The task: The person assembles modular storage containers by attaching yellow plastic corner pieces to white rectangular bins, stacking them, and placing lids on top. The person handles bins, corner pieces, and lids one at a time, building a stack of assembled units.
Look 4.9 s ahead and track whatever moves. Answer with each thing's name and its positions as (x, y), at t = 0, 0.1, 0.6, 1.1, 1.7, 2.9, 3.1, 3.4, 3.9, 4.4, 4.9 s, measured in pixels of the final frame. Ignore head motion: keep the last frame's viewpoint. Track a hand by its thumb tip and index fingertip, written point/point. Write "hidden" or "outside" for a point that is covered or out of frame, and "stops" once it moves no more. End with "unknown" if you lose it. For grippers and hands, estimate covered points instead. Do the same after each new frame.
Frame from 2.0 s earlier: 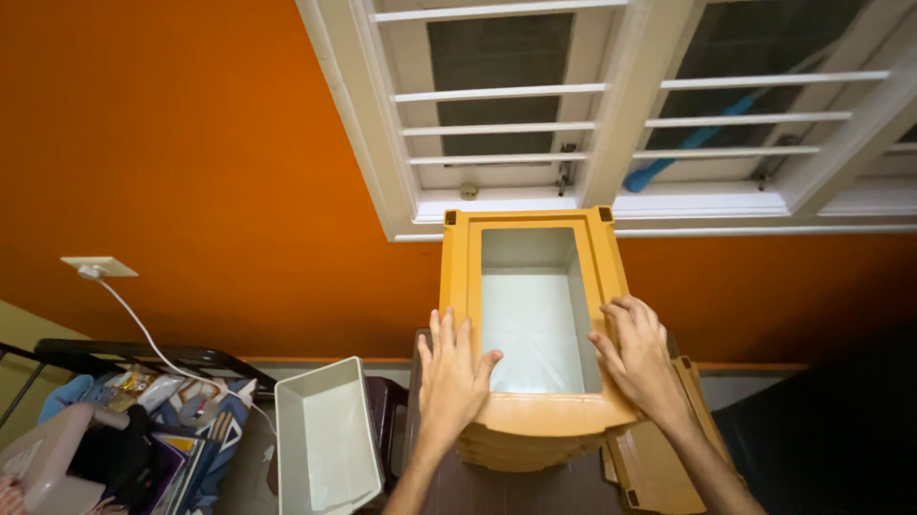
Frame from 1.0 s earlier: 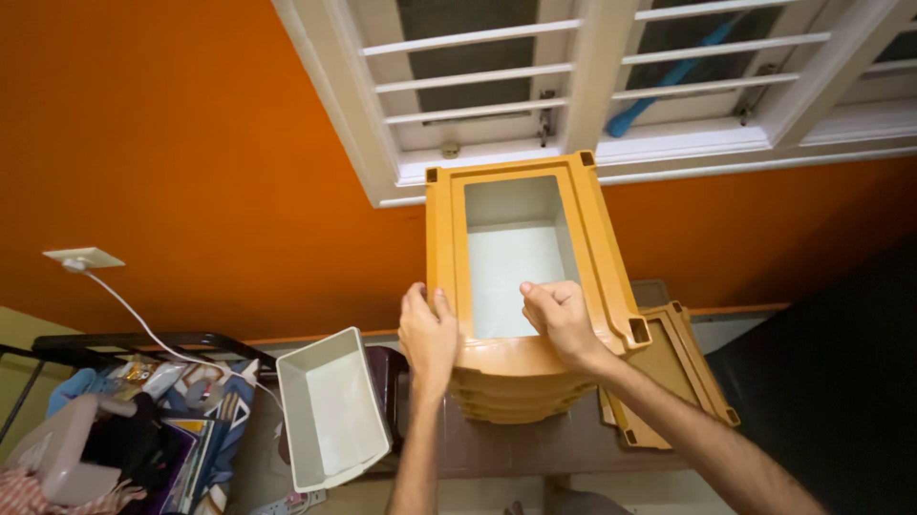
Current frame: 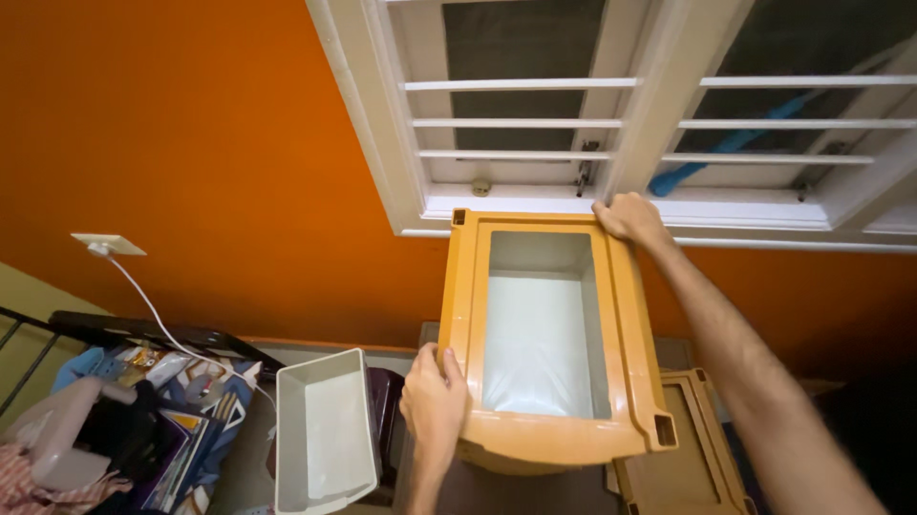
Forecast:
left hand: (446, 349)/(433, 347) (448, 350)/(433, 345) (444, 352)/(434, 349) (431, 351)/(425, 354) (436, 357)/(424, 356) (444, 354)/(440, 351) (450, 356)/(443, 350) (469, 374)/(440, 361) (447, 413)/(421, 409) outside outside
right hand: (597, 203)/(617, 213) (600, 204)/(618, 215) (570, 203)/(579, 203) (430, 215)/(441, 211) (434, 215)/(442, 213) (485, 472)/(467, 420) (515, 485)/(497, 443) (525, 474)/(512, 435) (509, 488)/(496, 443) (479, 489)/(487, 437) (488, 478)/(503, 461)

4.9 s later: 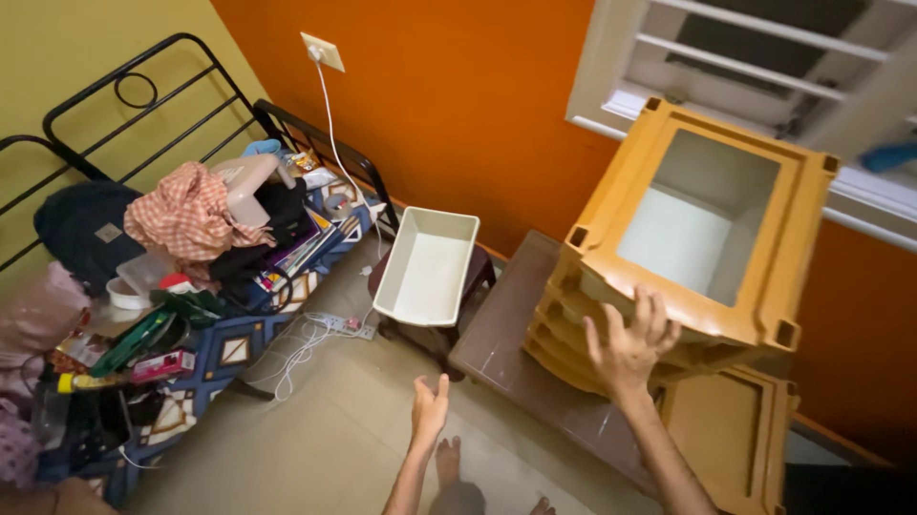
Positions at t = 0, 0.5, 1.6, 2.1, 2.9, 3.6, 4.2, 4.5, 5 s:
white rectangular bin: (427, 266) (427, 266) (436, 286) (434, 286) (435, 278) (447, 302) (456, 288) (454, 298) (448, 297)
white rectangular bin: hidden hidden hidden hidden hidden (433, 345) (429, 335) (409, 324) (405, 332)
left hand: (444, 377)/(424, 377) (405, 352)/(394, 353) (391, 328)/(387, 327) (395, 330)/(388, 328) (394, 327)/(384, 325) (411, 289)/(402, 291) (431, 268)/(420, 265) (441, 291)/(445, 297) (430, 291)/(433, 297)
right hand: (587, 316)/(607, 307) (503, 356)/(505, 350) (460, 343)/(469, 346) (468, 338)/(477, 341) (475, 328)/(482, 326) (484, 331)/(488, 342) (435, 310)/(441, 304) (436, 295)/(431, 298) (431, 293)/(427, 300)

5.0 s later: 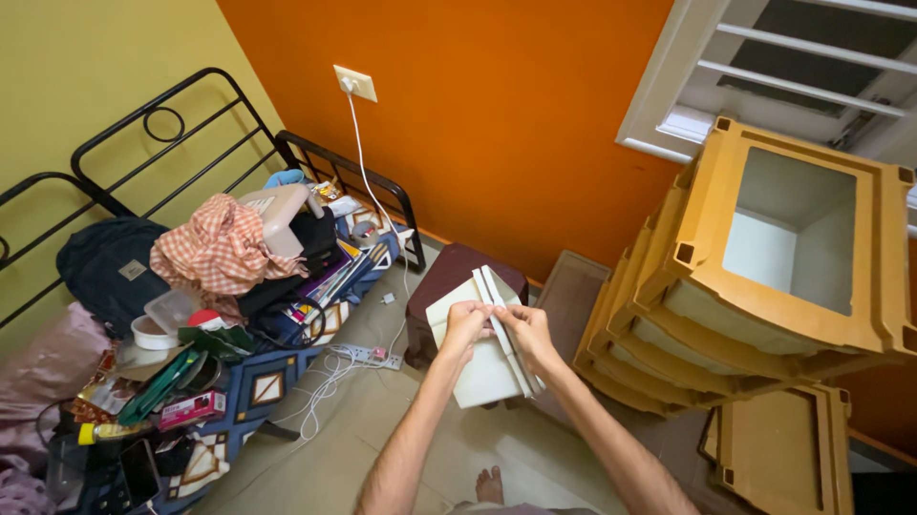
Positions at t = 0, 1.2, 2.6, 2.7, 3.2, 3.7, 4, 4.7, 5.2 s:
white rectangular bin: (504, 312) (502, 286) (539, 283) (545, 283) (585, 260) (600, 287) (601, 305) (593, 323) (572, 315)
white rectangular bin: (470, 348) (463, 316) (463, 320) (457, 314) (474, 321) (456, 296) (451, 292) (450, 284) (466, 297)
left hand: (489, 306)/(493, 312) (492, 281)/(493, 291) (484, 299)/(481, 298) (478, 296)/(474, 293) (439, 301)/(435, 297) (440, 298)/(435, 297) (441, 297)/(439, 294) (439, 319)/(440, 317) (457, 283)/(461, 286)
right hand: (499, 308)/(492, 315) (497, 294)/(485, 310) (566, 299)/(563, 297) (573, 305)/(569, 301) (621, 305)/(618, 298) (626, 332)/(623, 327) (623, 352)/(620, 343) (619, 374)/(616, 358) (600, 385)/(599, 362)

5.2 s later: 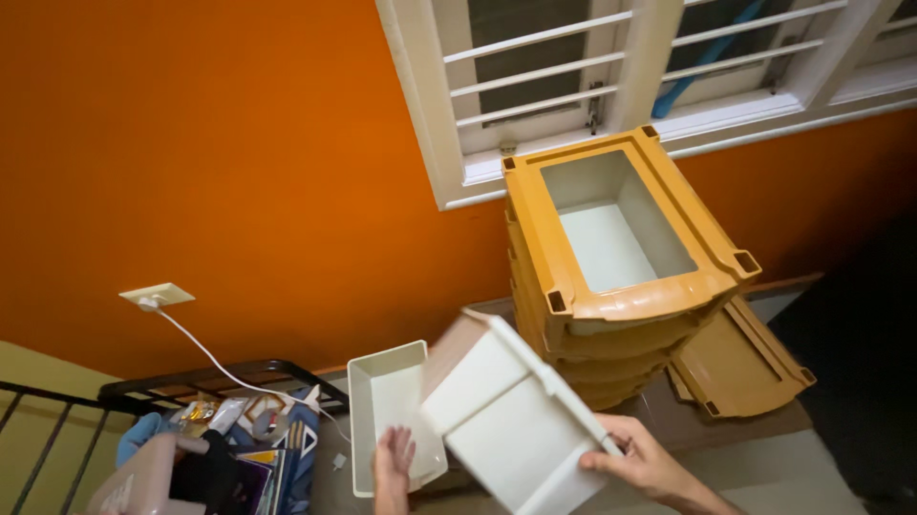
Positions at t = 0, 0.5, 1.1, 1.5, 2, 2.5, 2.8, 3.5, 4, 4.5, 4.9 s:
white rectangular bin: (513, 415) (548, 299) (622, 224) (598, 209) (599, 207) (602, 205) stops
left hand: (389, 422)/(394, 417) (436, 346)/(430, 314) (575, 314)/(561, 291) (592, 330)/(575, 305) (586, 321)/(575, 296) (581, 322)/(579, 305) (621, 322)/(585, 297) (686, 335)/(690, 308) outside outside outside
right hand: (581, 462)/(563, 434) (704, 386)/(686, 402) (768, 299)/(760, 281) (732, 283)/(732, 255) (707, 293)/(734, 227) (710, 291)/(741, 222) (724, 309)/(807, 228) (754, 334)/(827, 253) outside outside outside

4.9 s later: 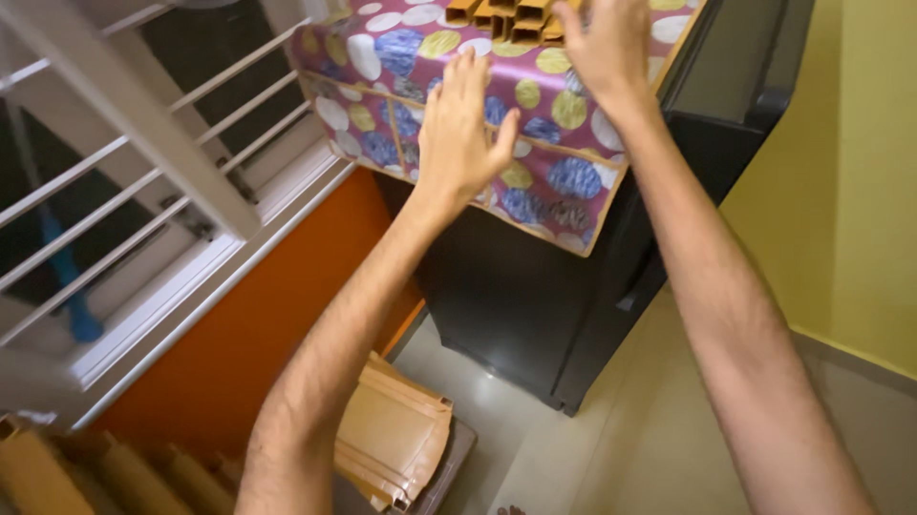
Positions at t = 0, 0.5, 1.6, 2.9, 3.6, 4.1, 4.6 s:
yellow plastic corner post: hidden (512, 4) (349, 88) outside (74, 464) (60, 429) (39, 389)
left hand: (509, 112)/(479, 54) outside (323, 172)/(321, 155) outside outside outside outside
right hand: (554, 14)/outside (540, 42)/(568, 2) (544, 39)/outside outside (54, 443)/(48, 404) (45, 431)/(31, 391) (33, 411)/(14, 376)

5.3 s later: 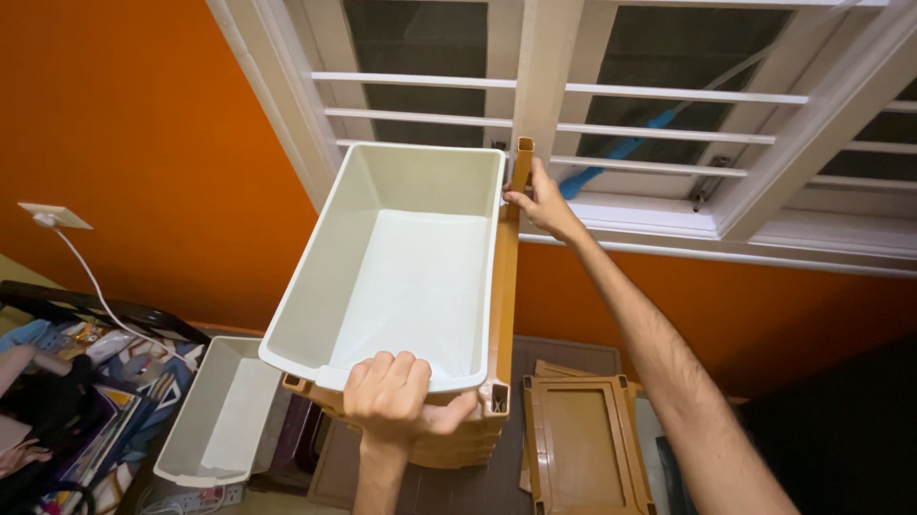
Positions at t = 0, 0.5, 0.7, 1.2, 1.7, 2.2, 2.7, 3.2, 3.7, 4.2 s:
yellow plastic corner post: (520, 172) (515, 176) (515, 175) (578, 139) (537, 349) (525, 371) (510, 379) stops
right hand: (508, 193)/(516, 163) (505, 199)/(513, 169) (504, 199)/(512, 170) (555, 157)/(571, 136) (519, 367)/(528, 334) (502, 401)/(509, 359) (493, 408)/(503, 367) (495, 407)/(502, 373) (499, 379)/(517, 343) (516, 365)/(493, 366)

